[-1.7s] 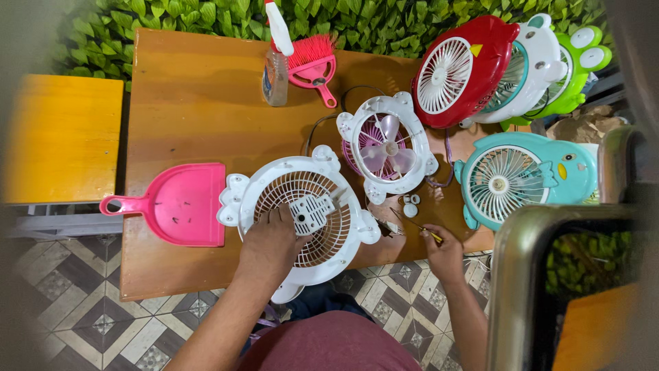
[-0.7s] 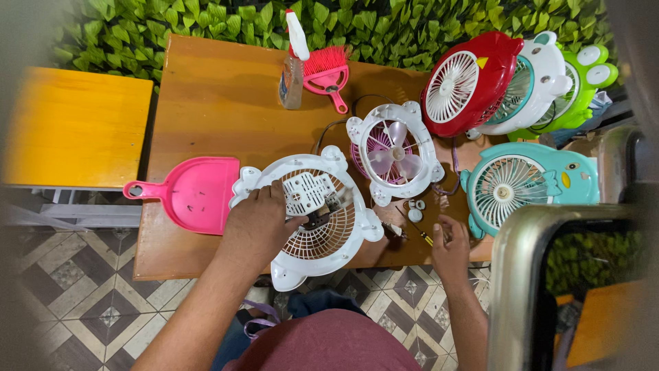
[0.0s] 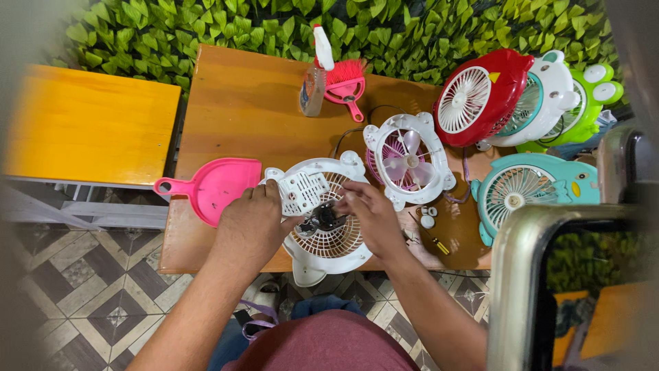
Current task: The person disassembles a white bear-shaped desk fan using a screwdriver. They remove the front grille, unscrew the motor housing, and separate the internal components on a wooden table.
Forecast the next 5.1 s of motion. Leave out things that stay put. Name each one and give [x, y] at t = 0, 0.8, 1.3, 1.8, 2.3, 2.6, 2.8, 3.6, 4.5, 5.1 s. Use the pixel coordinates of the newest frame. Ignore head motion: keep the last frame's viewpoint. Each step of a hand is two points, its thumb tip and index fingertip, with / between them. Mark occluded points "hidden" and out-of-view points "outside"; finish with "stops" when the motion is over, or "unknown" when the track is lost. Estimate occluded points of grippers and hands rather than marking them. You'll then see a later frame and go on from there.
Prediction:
white slotted motor cover: [300, 192] [254, 169] [249, 160] [247, 161] [265, 148] [272, 146] [270, 149] [260, 153] stops
left hand: [299, 222]/[266, 185] [256, 196]/[223, 171] [207, 180]/[206, 174] [207, 188]/[222, 186] [237, 207]/[231, 174] [241, 206]/[238, 186] [240, 217]/[237, 201] [232, 214]/[224, 198] [231, 205]/[221, 184] [227, 187]/[219, 181]
right hand: [349, 196]/[342, 186] [270, 148]/[262, 151] [264, 137]/[258, 141] [258, 142]/[257, 140] [283, 129]/[279, 130] [290, 128]/[285, 129] [286, 130]/[281, 131] [275, 134]/[272, 134] stops

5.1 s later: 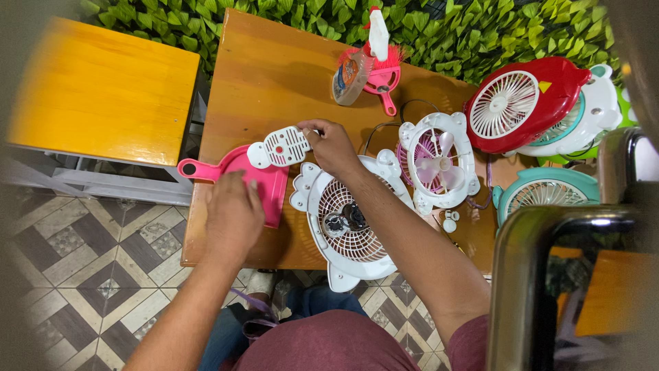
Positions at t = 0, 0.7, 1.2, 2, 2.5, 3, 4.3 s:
white slotted motor cover: [284, 146] [262, 148] [261, 154] [252, 156] [254, 157] [255, 162] [263, 149]
left hand: [252, 184]/[241, 175] [223, 147]/[251, 135] [228, 148]/[257, 137] [225, 141]/[256, 131] [229, 143]/[258, 135] [226, 144]/[257, 137] [242, 141]/[261, 134]
right hand: [305, 129]/[298, 127] [277, 146]/[272, 129] [269, 160]/[260, 133] [278, 183]/[258, 161] [277, 177]/[264, 156] stops

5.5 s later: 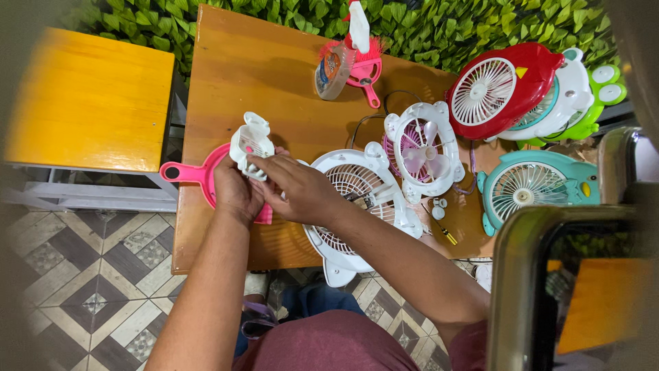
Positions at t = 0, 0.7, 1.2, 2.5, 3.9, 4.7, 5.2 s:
white slotted motor cover: [251, 147] [249, 153] [252, 151] [300, 143] [292, 147] [271, 156] [275, 162]
left hand: [237, 147]/[262, 138] [237, 149]/[264, 141] [239, 157]/[257, 149] [247, 176]/[241, 155] [219, 136]/[259, 139] [250, 133]/[255, 117] [249, 143]/[262, 123]
right hand: [260, 187]/[247, 154] [258, 191]/[251, 171] [268, 178]/[263, 149] [349, 141]/[339, 138] [311, 176]/[313, 143] [298, 195]/[288, 177] [296, 196]/[298, 189]

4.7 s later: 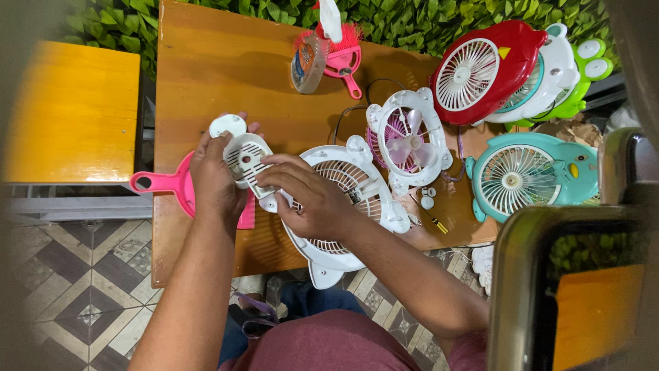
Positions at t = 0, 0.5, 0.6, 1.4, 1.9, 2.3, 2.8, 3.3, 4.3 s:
white slotted motor cover: [246, 160] [250, 165] [251, 166] [258, 173] [263, 185] [268, 193] [330, 215] stops
yellow and black screwdriver: [438, 224] [438, 224] [438, 224] [440, 225] [457, 213] [351, 178] [413, 167] [406, 170] [386, 163]
left hand: [224, 136]/[229, 118] [223, 147]/[237, 125] [227, 148]/[240, 126] [240, 136]/[248, 140] [240, 146]/[253, 144] [252, 158]/[261, 152] [324, 183]/[331, 182] [325, 182]/[334, 180] [326, 187]/[334, 187]
right hand: [274, 200]/[261, 182] [273, 201]/[274, 194] [273, 202]/[274, 195] [435, 226]/[443, 218] [459, 216]/[458, 212] [336, 184]/[331, 175] [396, 165]/[397, 168] [388, 168]/[388, 171] [371, 161]/[390, 168]

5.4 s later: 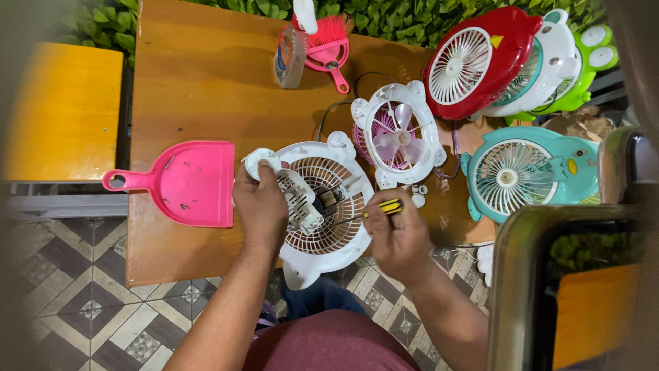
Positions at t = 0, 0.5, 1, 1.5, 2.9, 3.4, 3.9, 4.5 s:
white slotted motor cover: [291, 196] [290, 191] [310, 187] [306, 191] [310, 198] [313, 197] [316, 199] [310, 195]
yellow and black screwdriver: [383, 208] [363, 208] [367, 189] [363, 185] [395, 202] [397, 204] [393, 206] [375, 209]
left hand: [263, 161]/[275, 161] [255, 162]/[252, 154] [266, 171]/[273, 171] [263, 189]/[266, 187] [311, 226]/[295, 172] [315, 228]/[298, 172] [320, 223]/[304, 173] [309, 223]/[296, 172]
right hand: [370, 211]/[370, 208] [345, 222]/[343, 198] [353, 187]/[344, 179] [349, 182]/[342, 177] [399, 201]/[390, 194] [397, 203]/[390, 194] [388, 204]/[387, 194] [367, 209]/[379, 206]

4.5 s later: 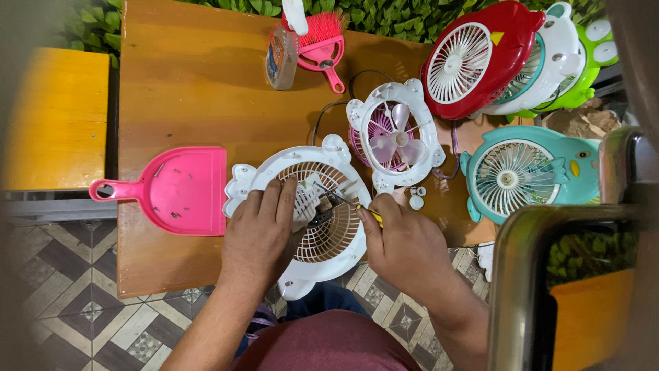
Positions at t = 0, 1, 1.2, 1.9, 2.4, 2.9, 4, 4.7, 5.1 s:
white slotted motor cover: [304, 201] [255, 205] [229, 202] [190, 209] [190, 207] [204, 211] [320, 216] [330, 215] [332, 205]
yellow and black screwdriver: [371, 214] [316, 190] [343, 157] [213, 149] [199, 158] [225, 146] [399, 209] [395, 236] [404, 241]
left hand: [303, 229]/[289, 178] [263, 225]/[238, 175] [248, 220]/[207, 181] [163, 185]/[205, 189] [163, 183]/[203, 190] [178, 189]/[214, 199] [332, 241]/[313, 194] [339, 236]/[321, 194] [339, 221]/[319, 188]
right hand: [362, 215]/[375, 212] [301, 194]/[305, 185] [323, 156]/[318, 166] [205, 175]/[218, 173] [211, 175]/[220, 164] [221, 164]/[233, 174] [381, 209]/[381, 200] [378, 230]/[379, 219] [386, 236]/[387, 221]

